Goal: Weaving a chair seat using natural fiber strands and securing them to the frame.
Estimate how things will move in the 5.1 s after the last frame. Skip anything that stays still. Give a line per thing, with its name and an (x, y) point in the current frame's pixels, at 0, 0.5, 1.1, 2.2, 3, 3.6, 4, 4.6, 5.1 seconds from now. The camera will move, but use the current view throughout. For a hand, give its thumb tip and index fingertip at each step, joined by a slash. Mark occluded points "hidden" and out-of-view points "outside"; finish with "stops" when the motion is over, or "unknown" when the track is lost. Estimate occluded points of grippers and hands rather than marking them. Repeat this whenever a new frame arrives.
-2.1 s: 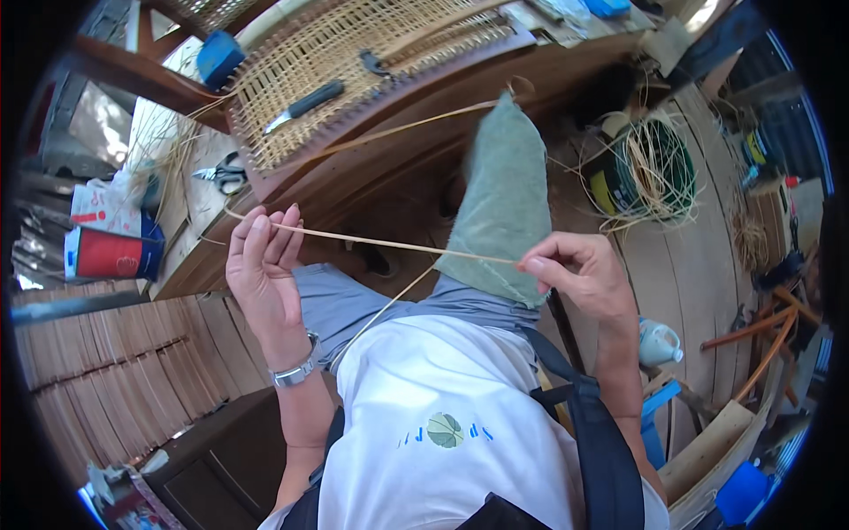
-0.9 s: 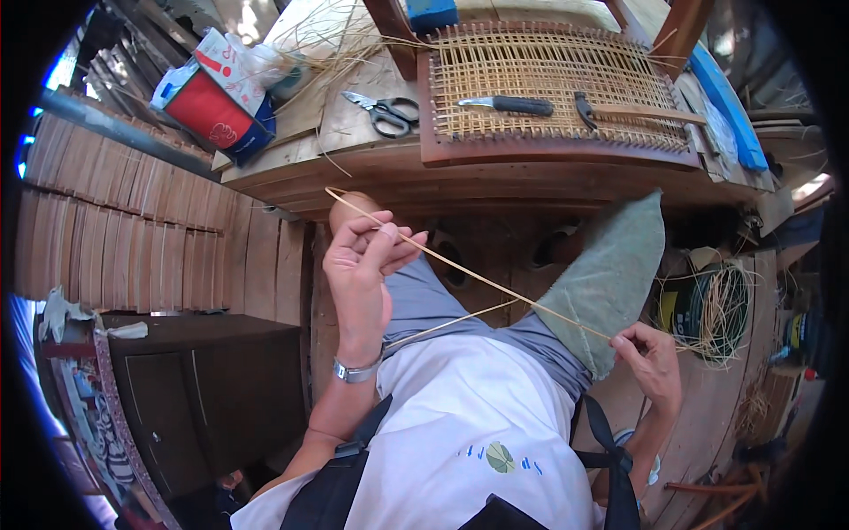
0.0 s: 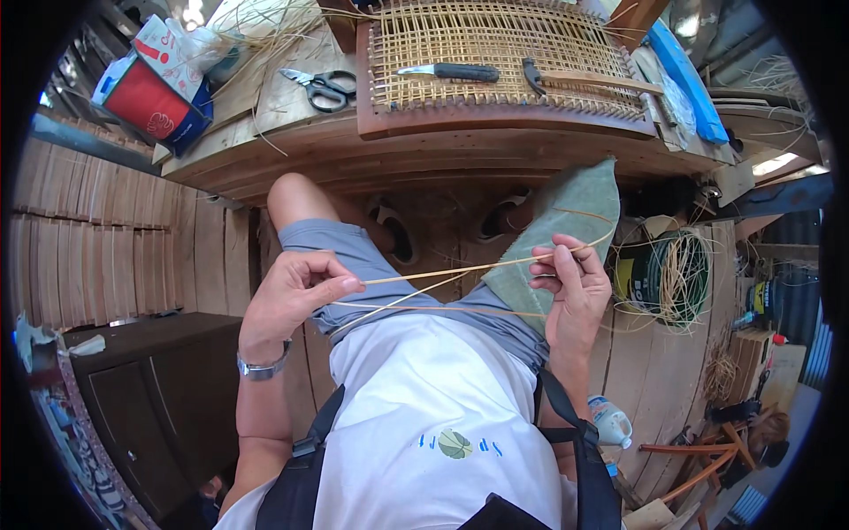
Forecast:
long thin rattan strand: (444, 272) (437, 275) (398, 272) (357, 276) (356, 290) (466, 270) (487, 247) (264, 247) (245, 268)
black-handled scissors: (320, 86) (320, 86) (320, 86) (320, 86) (320, 86) (320, 86) (320, 86) (306, 85) (330, 183)
left hand: (354, 283)/(358, 288) (343, 285)/(345, 292) (245, 293)/(241, 305) (136, 316)/(137, 328) (163, 318)/(160, 322) (440, 288)/(437, 295) (449, 261)/(450, 271) (265, 264)/(272, 248) (249, 293)/(254, 280)
right hand: (563, 250)/(556, 237) (550, 251)/(543, 239) (563, 243)/(555, 229) (559, 234)/(555, 215) (545, 246)/(540, 229) (510, 254)/(504, 242) (530, 236)/(523, 224) (334, 96)/(337, 93) (335, 218)/(352, 208)

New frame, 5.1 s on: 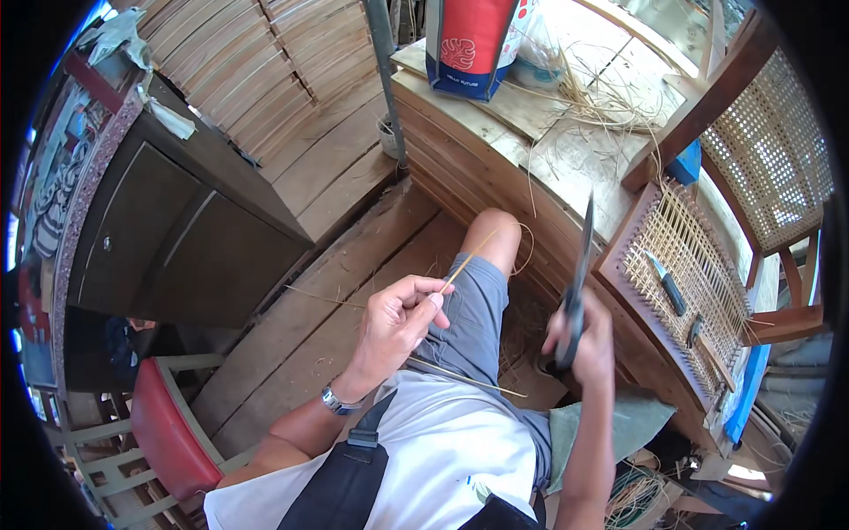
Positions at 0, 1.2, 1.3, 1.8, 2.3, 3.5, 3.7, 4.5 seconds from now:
long thin rattan strand: (454, 276) (505, 279) (521, 284) (551, 294) (572, 302) (614, 163) (558, 150) (584, 170)
black-handled scissors: (574, 294) (569, 168) (579, 174) (583, 185) stops
left hand: (438, 299)/(449, 291) (488, 290)/(501, 284) (503, 296)/(512, 293) (545, 297)/(545, 296) (554, 303)/(550, 304) (597, 150)/(597, 148) (551, 149)/(550, 149) (578, 167)/(577, 166)
right hand: (552, 318)/(559, 317) (576, 186)/(588, 188) (586, 199)/(587, 201) (567, 293)/(568, 287) (586, 309)/(593, 307) (694, 315)/(702, 307) (729, 384)/(731, 383) (711, 385)/(719, 377)

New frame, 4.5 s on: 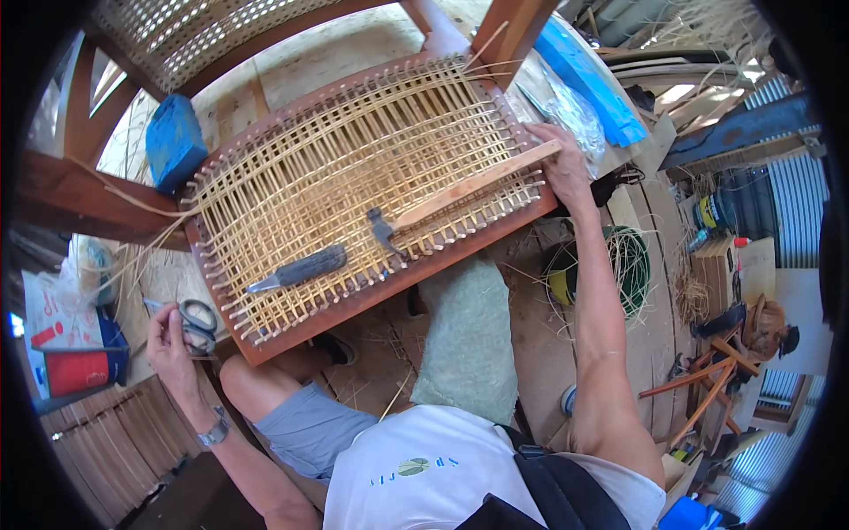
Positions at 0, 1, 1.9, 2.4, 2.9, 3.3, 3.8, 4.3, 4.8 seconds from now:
long thin rattan strand: (176, 299) (179, 363) (187, 379) (170, 289) (182, 260) (194, 233) (198, 234) (196, 242) (206, 230)
slim metal weaving tool: hidden hidden hidden hidden (565, 47) (454, 79) (228, 218) (235, 219) (241, 215)
left hand: (171, 314)/(173, 306) (177, 376)/(178, 372) (186, 386)/(188, 382) (164, 311)/(163, 305) (180, 273)/(182, 265) (189, 237)/(189, 233) (193, 246)/(191, 242) (190, 250)/(188, 247) (198, 236)/(196, 233)
right hand: (532, 149)/(529, 131) (583, 173)/(586, 163) (536, 64)/(536, 65) (543, 70)/(546, 76) (574, 29)/(583, 32) (492, 49)/(485, 34) (227, 213)/(241, 203) (234, 216)/(248, 207) (240, 214)/(254, 203)

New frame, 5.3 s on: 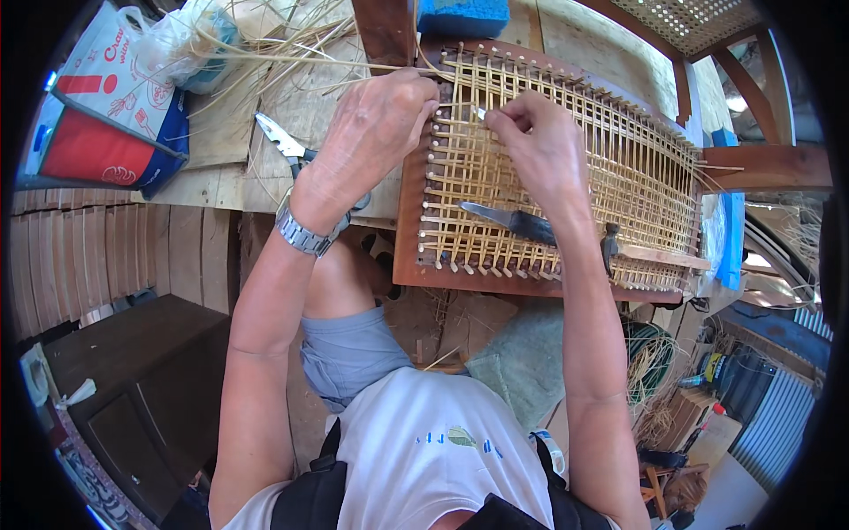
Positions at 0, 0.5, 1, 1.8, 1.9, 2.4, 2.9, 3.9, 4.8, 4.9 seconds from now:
long thin rattan strand: (447, 105) (457, 101) (453, 99) (459, 98) (442, 104) (550, 80) (498, 104) (494, 110) (543, 116) (601, 150)
slim metal weaving tool: (487, 117) (487, 115) (502, 116) (495, 103) (511, 111) (600, 140) (512, 121) (523, 124) (655, 158) (657, 155)
left hand: (425, 102)/(427, 94) (428, 99)/(442, 79) (431, 96)/(439, 77) (428, 96)/(437, 84) (405, 109)/(417, 94) (548, 93)/(532, 91) (485, 98)/(463, 93) (480, 105)/(462, 96) (543, 128)/(538, 112) (586, 135)/(585, 115)
right hand: (494, 115)/(508, 120) (495, 116)/(504, 122) (515, 116)/(525, 122) (504, 104)/(518, 112) (531, 117)/(545, 125) (614, 148)/(619, 154) (522, 121)/(532, 125) (529, 125)/(540, 134) (658, 161)/(661, 176) (655, 158)/(656, 170)

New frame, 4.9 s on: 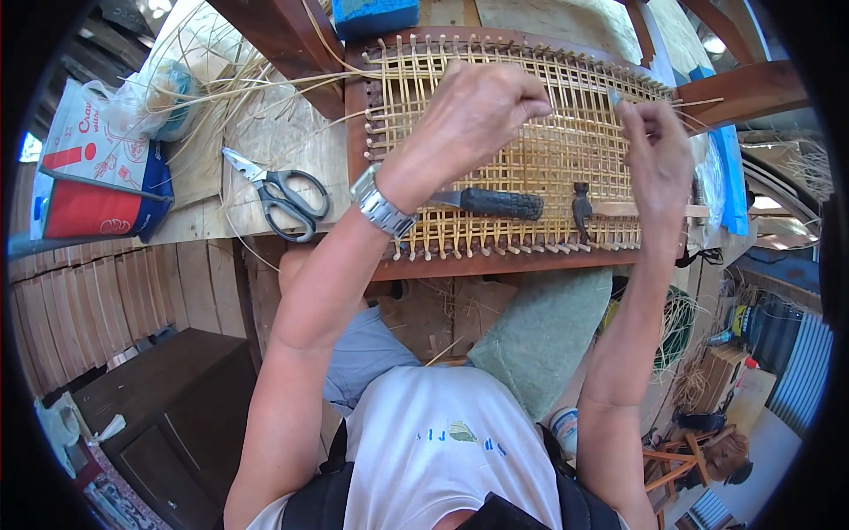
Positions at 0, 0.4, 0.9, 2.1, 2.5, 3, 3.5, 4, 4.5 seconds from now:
long thin rattan strand: (547, 109) (460, 53) (452, 94) (470, 95) (467, 95) (469, 94) (504, 43) (492, 92) (501, 95)
slim metal weaving tool: (617, 102) (484, 105) (481, 102) (506, 101) (498, 100) (608, 101) (517, 98) (516, 102) (530, 106)
left hand: (526, 97)/(521, 78) (455, 54)/(446, 56) (440, 98)/(417, 102) (456, 92)/(437, 91) (458, 97)/(434, 98) (468, 91)/(461, 83) (498, 55)/(496, 55) (474, 90)/(459, 96) (487, 87)/(469, 88)
right hand: (614, 105)/(621, 119) (488, 99)/(506, 101) (493, 103)/(502, 99) (515, 97)/(530, 103) (502, 102)/(522, 114) (594, 98)/(607, 114) (532, 101)/(542, 103) (527, 105)/(533, 110) (535, 103)/(548, 105)

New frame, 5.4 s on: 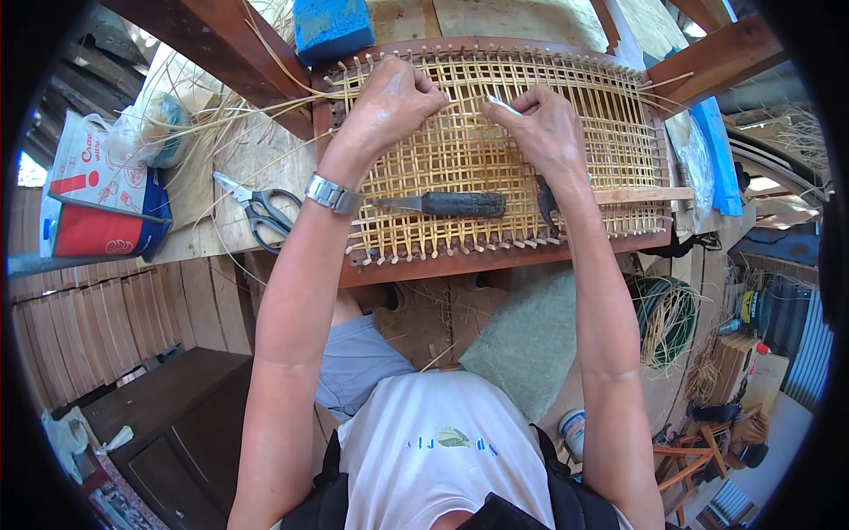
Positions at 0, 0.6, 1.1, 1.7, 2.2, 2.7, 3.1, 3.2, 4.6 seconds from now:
long thin rattan strand: (458, 101) (465, 108) (500, 56) (483, 96) (493, 100) (506, 99) (493, 98) stops
slim metal weaving tool: (501, 105) (588, 98) (519, 107) (509, 104) (520, 107) (522, 104) (537, 102) (535, 103) (654, 113)
left hand: (445, 97)/(424, 108) (455, 98)/(447, 95) (497, 65)/(488, 67) (469, 99)/(455, 103) (480, 97)/(461, 100) (496, 98)/(477, 100) (483, 99)/(464, 105) (483, 99)/(464, 106) (495, 126)/(488, 120)
right hand: (489, 110)/(521, 115) (572, 93)/(592, 113) (534, 106)/(544, 108) (519, 106)/(527, 113) (533, 106)/(545, 108) (523, 106)/(547, 115) (545, 99)/(558, 104) (544, 101)/(557, 106) (650, 112)/(657, 128)

